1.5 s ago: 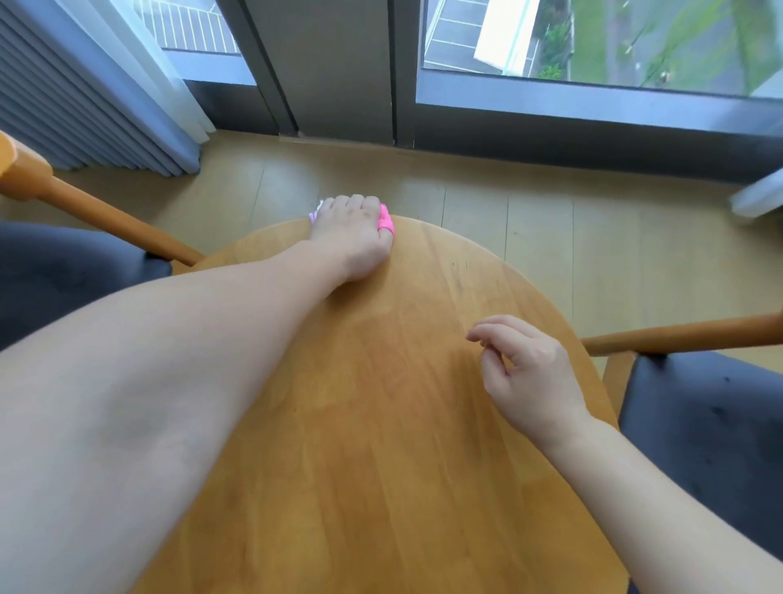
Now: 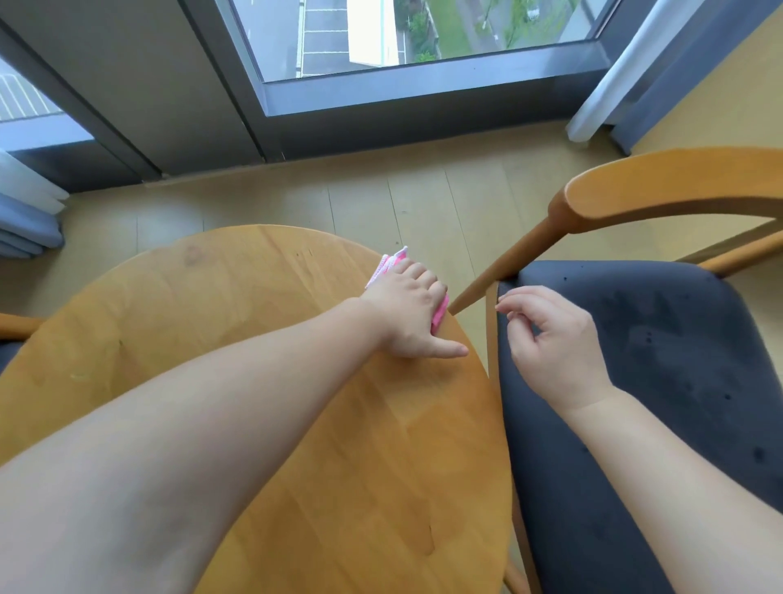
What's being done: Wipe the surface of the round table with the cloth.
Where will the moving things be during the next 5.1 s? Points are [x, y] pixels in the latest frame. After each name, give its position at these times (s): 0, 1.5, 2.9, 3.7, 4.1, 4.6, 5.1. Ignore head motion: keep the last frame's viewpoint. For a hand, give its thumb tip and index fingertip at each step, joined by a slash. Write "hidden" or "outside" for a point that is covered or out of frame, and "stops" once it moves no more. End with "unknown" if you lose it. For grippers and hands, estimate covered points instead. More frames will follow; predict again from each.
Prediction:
pink cleaning cloth: [407, 284] [467, 367] outside outside outside outside outside
left hand: [469, 349]/[435, 296] [400, 476]/[421, 417] outside outside outside outside outside
right hand: [520, 310]/[499, 307] [457, 388]/[482, 357] outside outside outside outside outside

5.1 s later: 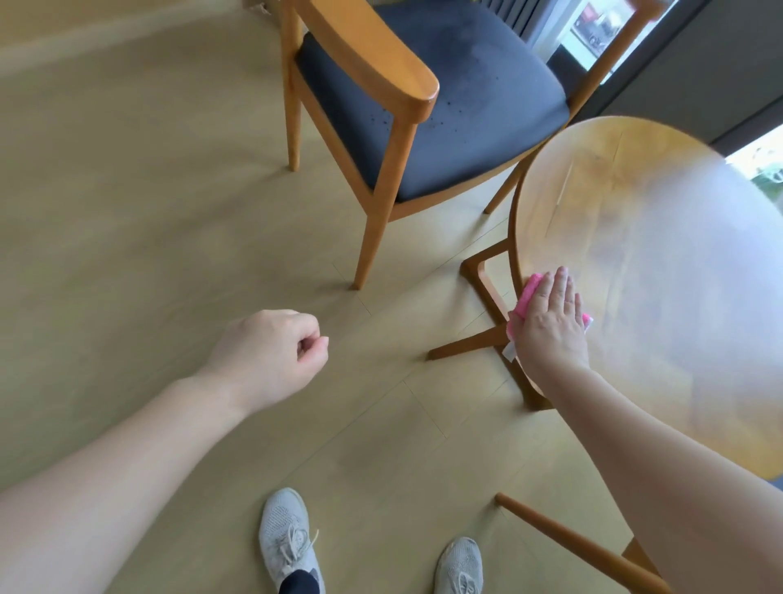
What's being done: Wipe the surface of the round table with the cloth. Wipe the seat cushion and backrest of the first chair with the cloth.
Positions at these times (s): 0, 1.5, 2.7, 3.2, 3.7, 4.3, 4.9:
pink cleaning cloth: [546, 310] [569, 83] outside outside outside outside [367, 29]
left hand: [319, 337]/[294, 356] [470, 90]/[465, 92] outside outside outside outside outside
right hand: [520, 309]/[554, 274] [578, 31]/[575, 14] outside outside outside outside [358, 34]/[358, 36]

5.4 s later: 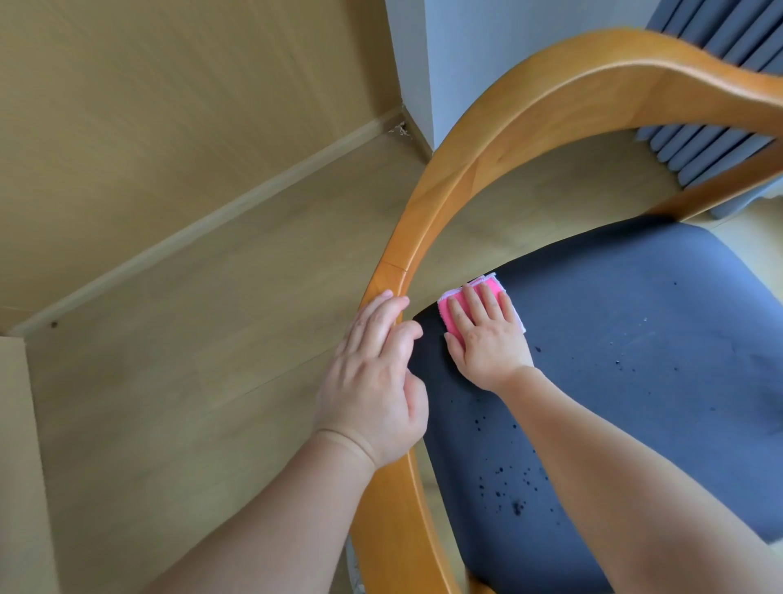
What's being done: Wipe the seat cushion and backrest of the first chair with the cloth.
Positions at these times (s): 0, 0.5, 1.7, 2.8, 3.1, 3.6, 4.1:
pink cleaning cloth: [478, 311] [523, 279] [448, 340] [587, 347] [472, 398] [470, 427] [681, 390]
left hand: [401, 370]/[420, 338] [408, 373]/[417, 378] [405, 368]/[408, 390] [415, 368]/[412, 392] [414, 370]/[412, 396] [433, 387]/[423, 405] [439, 390]/[418, 410]
right hand: [450, 334]/[459, 304] [504, 295]/[506, 274] [423, 372]/[421, 336] [556, 362]/[570, 329] [446, 432]/[449, 393] [453, 466]/[449, 423] [649, 402]/[665, 367]

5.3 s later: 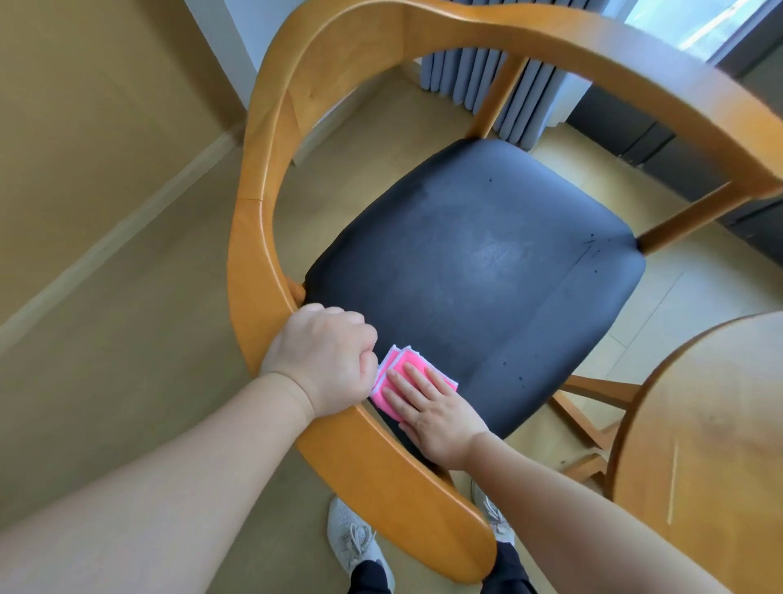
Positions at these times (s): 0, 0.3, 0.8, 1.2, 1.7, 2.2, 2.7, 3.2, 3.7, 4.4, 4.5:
pink cleaning cloth: [410, 382] [436, 394] [566, 313] [503, 373] [477, 410] [555, 353] [578, 320] [610, 260] [604, 230] [520, 273] [527, 255]
left hand: [369, 342]/[355, 359] [395, 362]/[380, 379] [401, 367]/[382, 380] [398, 362]/[381, 377] [394, 359]/[381, 376] [402, 348]/[388, 367] [427, 297]/[421, 309] [463, 266]/[460, 281] [444, 270]/[441, 284] [432, 261]/[428, 280] [429, 256]/[426, 275]
right hand: [400, 421]/[385, 386] [432, 432]/[418, 397] [542, 318]/[559, 295] [476, 390]/[488, 357] [462, 436]/[465, 399] [532, 355]/[565, 342] [556, 319]/[590, 308] [587, 263]/[612, 244] [578, 237]/[596, 214] [502, 295]/[505, 272] [512, 273]/[512, 253]

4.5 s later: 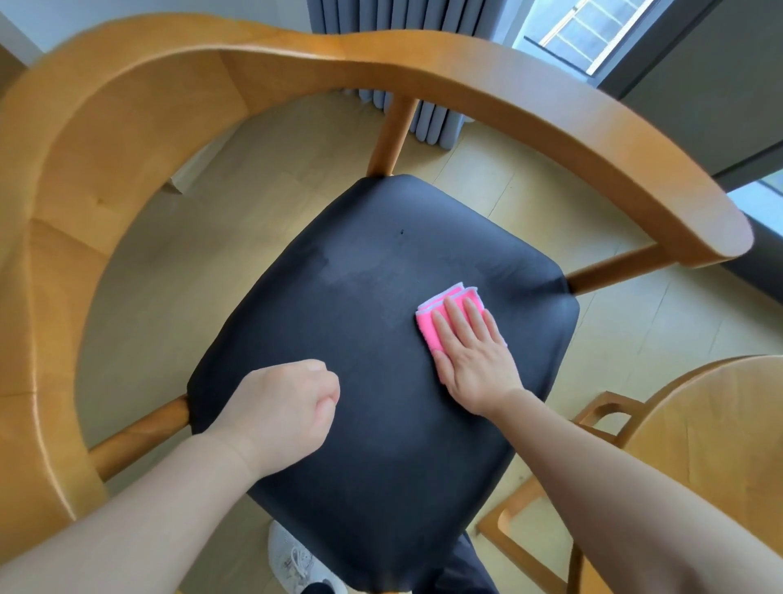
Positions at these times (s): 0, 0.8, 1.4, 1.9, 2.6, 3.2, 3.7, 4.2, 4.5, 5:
pink cleaning cloth: [453, 318] [466, 235] [374, 281] [424, 188] [318, 271] [371, 326] [402, 400] [436, 513] hidden hidden
left hand: [324, 389]/[326, 405] [297, 369]/[299, 381] [279, 381]/[245, 404] [261, 365]/[229, 383] [254, 378]/[224, 400] [274, 411]/[242, 436] [295, 491]/[261, 529] outside unknown
right hand: [438, 346]/[436, 314] [440, 253]/[455, 221] [357, 313]/[359, 280] [401, 196]/[410, 175] [308, 308]/[302, 273] [357, 361]/[354, 321] [381, 434]/[383, 388] [432, 507]/[429, 514] outside unknown

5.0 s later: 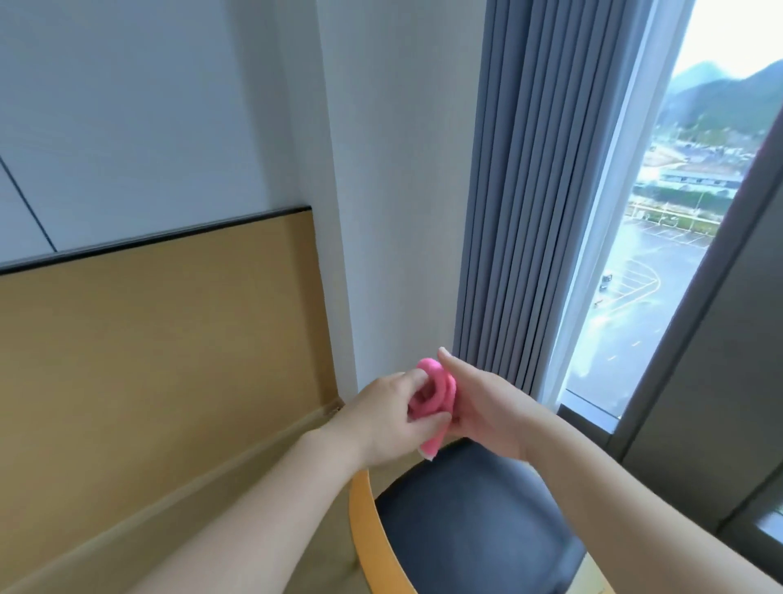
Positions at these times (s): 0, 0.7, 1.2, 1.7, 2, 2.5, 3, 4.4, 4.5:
pink cleaning cloth: [436, 398] [406, 566] outside outside outside outside [378, 593] [356, 510] [353, 510]
left hand: [454, 417]/[449, 401] [361, 558]/[362, 565] outside outside outside outside outside/[309, 593] [282, 584]/[291, 574] [283, 577]/[291, 566]
right hand: [430, 354]/[411, 399] [466, 527]/[443, 535] [476, 587]/[462, 592] outside outside outside/[425, 584] outside/[399, 546] [343, 505]/[377, 477] [340, 508]/[378, 478]

